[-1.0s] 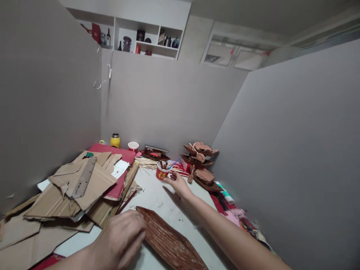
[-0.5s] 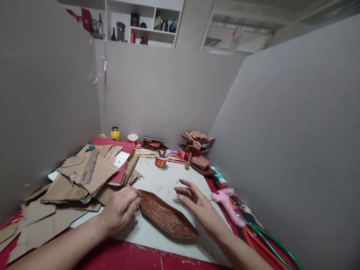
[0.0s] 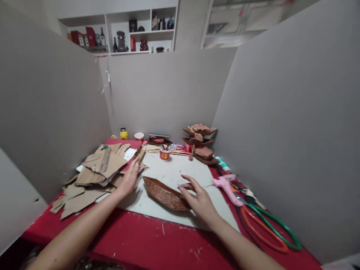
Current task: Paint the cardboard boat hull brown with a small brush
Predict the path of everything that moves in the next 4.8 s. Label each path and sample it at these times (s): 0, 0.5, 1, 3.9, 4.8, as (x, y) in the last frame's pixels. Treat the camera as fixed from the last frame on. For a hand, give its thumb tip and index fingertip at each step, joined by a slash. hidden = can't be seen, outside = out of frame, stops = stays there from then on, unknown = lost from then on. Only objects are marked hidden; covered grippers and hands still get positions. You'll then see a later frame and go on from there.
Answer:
left hand: (140, 163)/(142, 158) (144, 168)/(144, 166) (142, 164)/(145, 163) (145, 170)/(146, 167) (145, 171)/(146, 167)
right hand: (181, 187)/(181, 177) (190, 180)/(190, 174) (186, 179)/(186, 174) (184, 186)/(182, 177) (188, 183)/(187, 175)

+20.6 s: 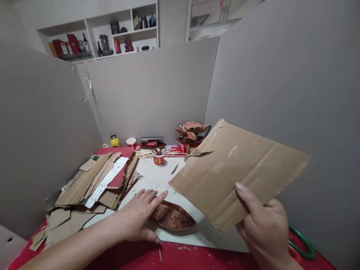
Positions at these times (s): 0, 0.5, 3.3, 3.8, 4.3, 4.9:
brown cardboard boat hull: (172, 215) (170, 205) (175, 166) stops
rectangular cardboard sheet: (236, 173) (240, 173) (174, 207) (176, 206) (181, 200) (165, 209)
left hand: (160, 248)/(166, 193) (165, 226)/(172, 186) unknown
right hand: (232, 181)/(229, 180) (235, 179)/(236, 179) (185, 199)/(176, 199) (185, 195)/(177, 194) (193, 195)/(183, 191) (177, 208)/(169, 205)

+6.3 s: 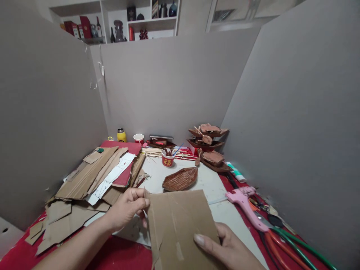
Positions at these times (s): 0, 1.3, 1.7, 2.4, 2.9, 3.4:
rectangular cardboard sheet: (183, 234) (181, 194) (167, 194) (156, 192) (149, 186) (149, 189)
left hand: (153, 204)/(150, 211) (173, 225)/(180, 232) (165, 206)/(169, 209) (165, 207)/(157, 193) (164, 206)/(162, 205) (166, 217)/(161, 205)
right hand: (195, 237)/(185, 239) (198, 221)/(185, 225) (199, 227)/(185, 225) (236, 212)/(228, 203) (291, 260)/(290, 248) (289, 254)/(289, 244)

